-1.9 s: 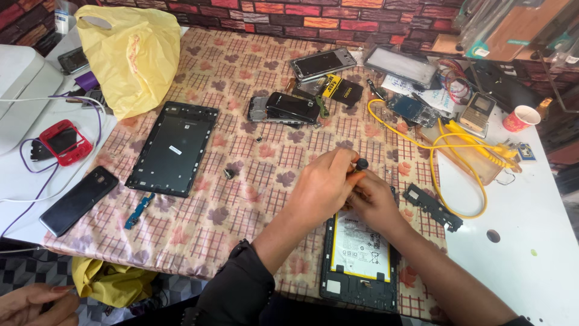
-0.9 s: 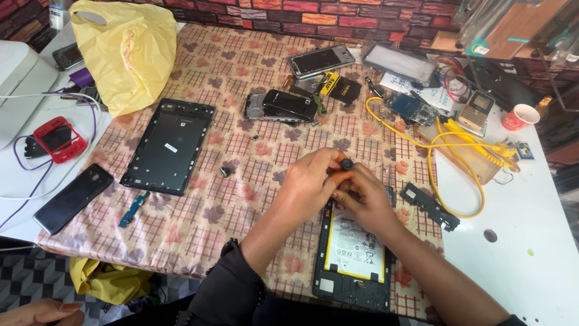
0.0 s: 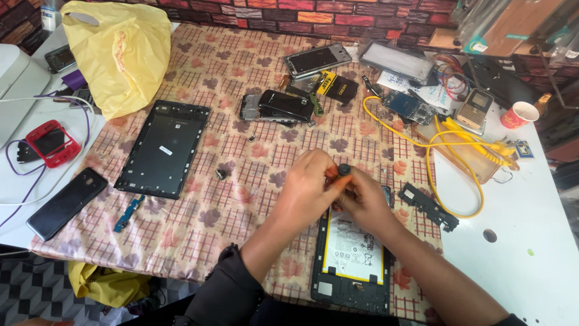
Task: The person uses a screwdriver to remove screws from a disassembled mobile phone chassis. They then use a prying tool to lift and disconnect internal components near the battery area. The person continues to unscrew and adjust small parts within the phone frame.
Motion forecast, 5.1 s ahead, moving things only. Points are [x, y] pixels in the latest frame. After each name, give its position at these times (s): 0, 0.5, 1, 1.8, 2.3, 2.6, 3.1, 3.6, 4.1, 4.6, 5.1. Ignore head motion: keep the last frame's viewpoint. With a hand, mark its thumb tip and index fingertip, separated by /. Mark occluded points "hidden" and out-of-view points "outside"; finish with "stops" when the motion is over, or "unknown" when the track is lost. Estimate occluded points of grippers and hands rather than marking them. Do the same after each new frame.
black and yellow-green precision screwdriver: [341, 177] [337, 175] [337, 175] [334, 177] [341, 181] [341, 180] [328, 171] [315, 166] [327, 167] stops
left hand: [347, 177]/[329, 173] [339, 180]/[331, 170] [338, 182]/[332, 170] [340, 181]/[326, 175] [341, 187]/[346, 171] [342, 185]/[332, 178] [340, 170]/[318, 173] [318, 158]/[309, 162] [331, 169]/[326, 164] stops
right hand: [333, 194]/[333, 180] [333, 195]/[333, 188] [336, 191]/[336, 186] [332, 195]/[328, 189] [334, 195]/[331, 193] [334, 195]/[332, 192] [346, 195]/[334, 167] [336, 188]/[328, 177] [330, 190]/[330, 178] stops

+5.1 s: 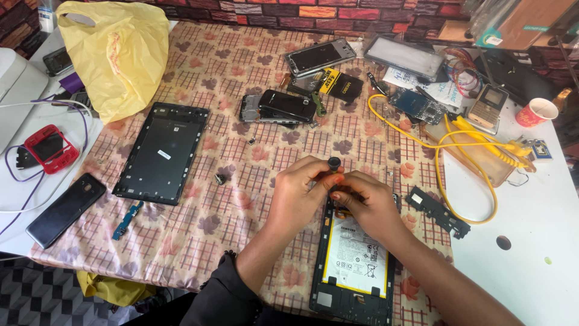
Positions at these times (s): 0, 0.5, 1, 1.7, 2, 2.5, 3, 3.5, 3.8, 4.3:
black and yellow-green precision screwdriver: [333, 174] [331, 175] [309, 190] [297, 193] [307, 198] [314, 196] [329, 177] [336, 178] [336, 177] [349, 182]
left hand: [337, 178]/[332, 170] [335, 178]/[327, 174] [309, 186]/[301, 182] [295, 191]/[291, 190] [309, 198]/[304, 194] [317, 197]/[311, 191] [334, 181]/[325, 172] [338, 182]/[333, 164] [342, 183]/[329, 175] [345, 186]/[343, 170]
right hand: [334, 197]/[334, 184] [333, 198]/[333, 185] [337, 185]/[331, 179] [347, 179]/[337, 174] [345, 180]/[336, 174] [346, 179]/[335, 174] [337, 190]/[328, 181] [335, 196]/[331, 188] stops

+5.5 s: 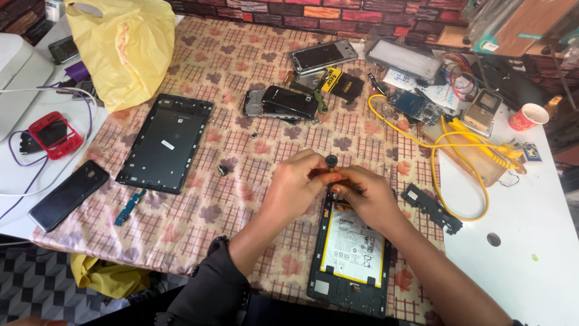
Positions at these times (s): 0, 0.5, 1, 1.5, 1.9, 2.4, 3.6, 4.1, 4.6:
black and yellow-green precision screwdriver: [331, 171] [337, 171] [334, 176] [339, 180] [337, 178] [340, 178] [340, 183] [346, 180] [344, 175]
left hand: [335, 176]/[324, 171] [339, 176]/[342, 161] [342, 179]/[323, 174] [336, 184]/[336, 174] [342, 183]/[327, 176] [338, 182]/[335, 170] [349, 189]/[334, 177] [344, 183]/[339, 173] [351, 177]/[337, 170]
right hand: [334, 190]/[334, 174] [336, 187]/[336, 176] [328, 198]/[332, 183] [336, 194]/[334, 187] [334, 191]/[337, 177] [333, 195]/[336, 181] [339, 198]/[338, 187] [340, 194]/[338, 186] [337, 187]/[345, 180]

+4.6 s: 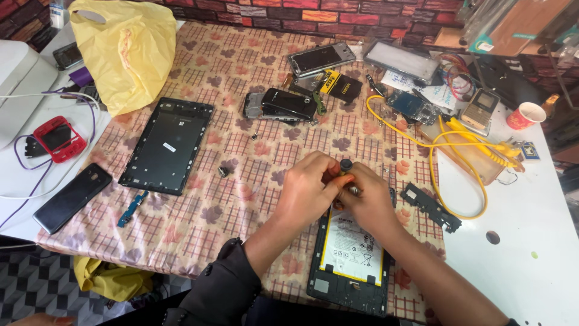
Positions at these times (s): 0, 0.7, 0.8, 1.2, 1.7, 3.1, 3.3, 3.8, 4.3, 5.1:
black and yellow-green precision screwdriver: [342, 175] [343, 176] [339, 175] [337, 173] [340, 181] [347, 172] [348, 172] [350, 168] [353, 167] [349, 170]
left hand: [348, 177]/[335, 170] [341, 179]/[338, 172] [342, 179]/[330, 172] [341, 183]/[341, 164] [341, 184]/[333, 175] [320, 229]/[321, 209] stops
right hand: [335, 188]/[343, 180] [337, 192]/[334, 185] [332, 192]/[332, 184] [338, 189]/[337, 180] [331, 197]/[331, 185] [336, 186]/[333, 181] [336, 187]/[334, 182] [338, 182]/[336, 178] [342, 181]/[339, 177] [337, 185]/[335, 181]

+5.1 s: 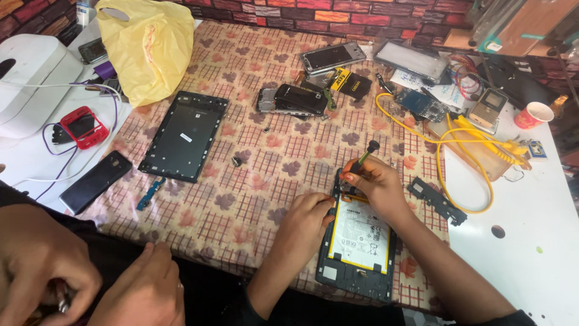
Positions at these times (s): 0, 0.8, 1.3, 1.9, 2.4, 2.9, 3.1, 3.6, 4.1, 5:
black and yellow-green precision screwdriver: [359, 162] [366, 158] [349, 156] [326, 154] [280, 56] [293, 172] [298, 214] [359, 198] [357, 191] [353, 180]
left hand: [331, 219]/[333, 200] [337, 202]/[342, 194] [347, 192]/[345, 184] [334, 235]/[330, 219] [335, 244]/[332, 228] [342, 250]/[337, 236] [318, 235]/[336, 230] [348, 216]/[355, 206] [348, 203]/[357, 187] [354, 194]/[352, 195]
right hand: [347, 177]/[345, 173] [351, 178]/[348, 169] [355, 184]/[349, 173] [369, 211]/[367, 203] [370, 230]/[370, 212] [368, 237]/[372, 216] [371, 238]/[375, 218] [377, 236]/[384, 212] [376, 244]/[387, 213] [377, 243]/[387, 212]

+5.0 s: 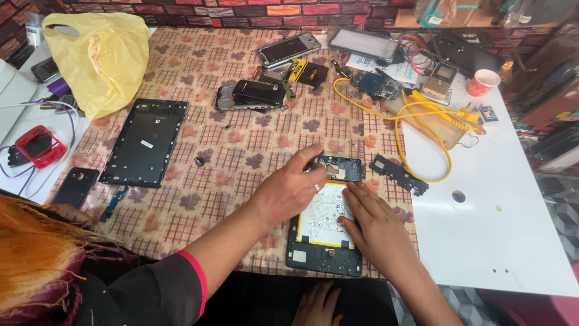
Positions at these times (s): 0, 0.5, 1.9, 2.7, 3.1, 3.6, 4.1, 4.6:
black and yellow-green precision screwdriver: [311, 163] hidden [299, 158] [310, 155] [316, 153] [313, 154] [301, 166] [289, 178]
left hand: [311, 177]/[311, 178] [300, 178]/[299, 163] [300, 184]/[298, 166] [305, 175]/[306, 166] [314, 170]/[322, 159] [305, 172]/[321, 155] [310, 175]/[324, 162] [285, 199]/[286, 194]
right hand: [341, 221]/[347, 190] [341, 220]/[347, 191] [337, 218]/[339, 170] [325, 203]/[331, 180] [325, 203]/[326, 176] [324, 202]/[325, 175] [324, 203]/[324, 176] [324, 203]/[318, 171]

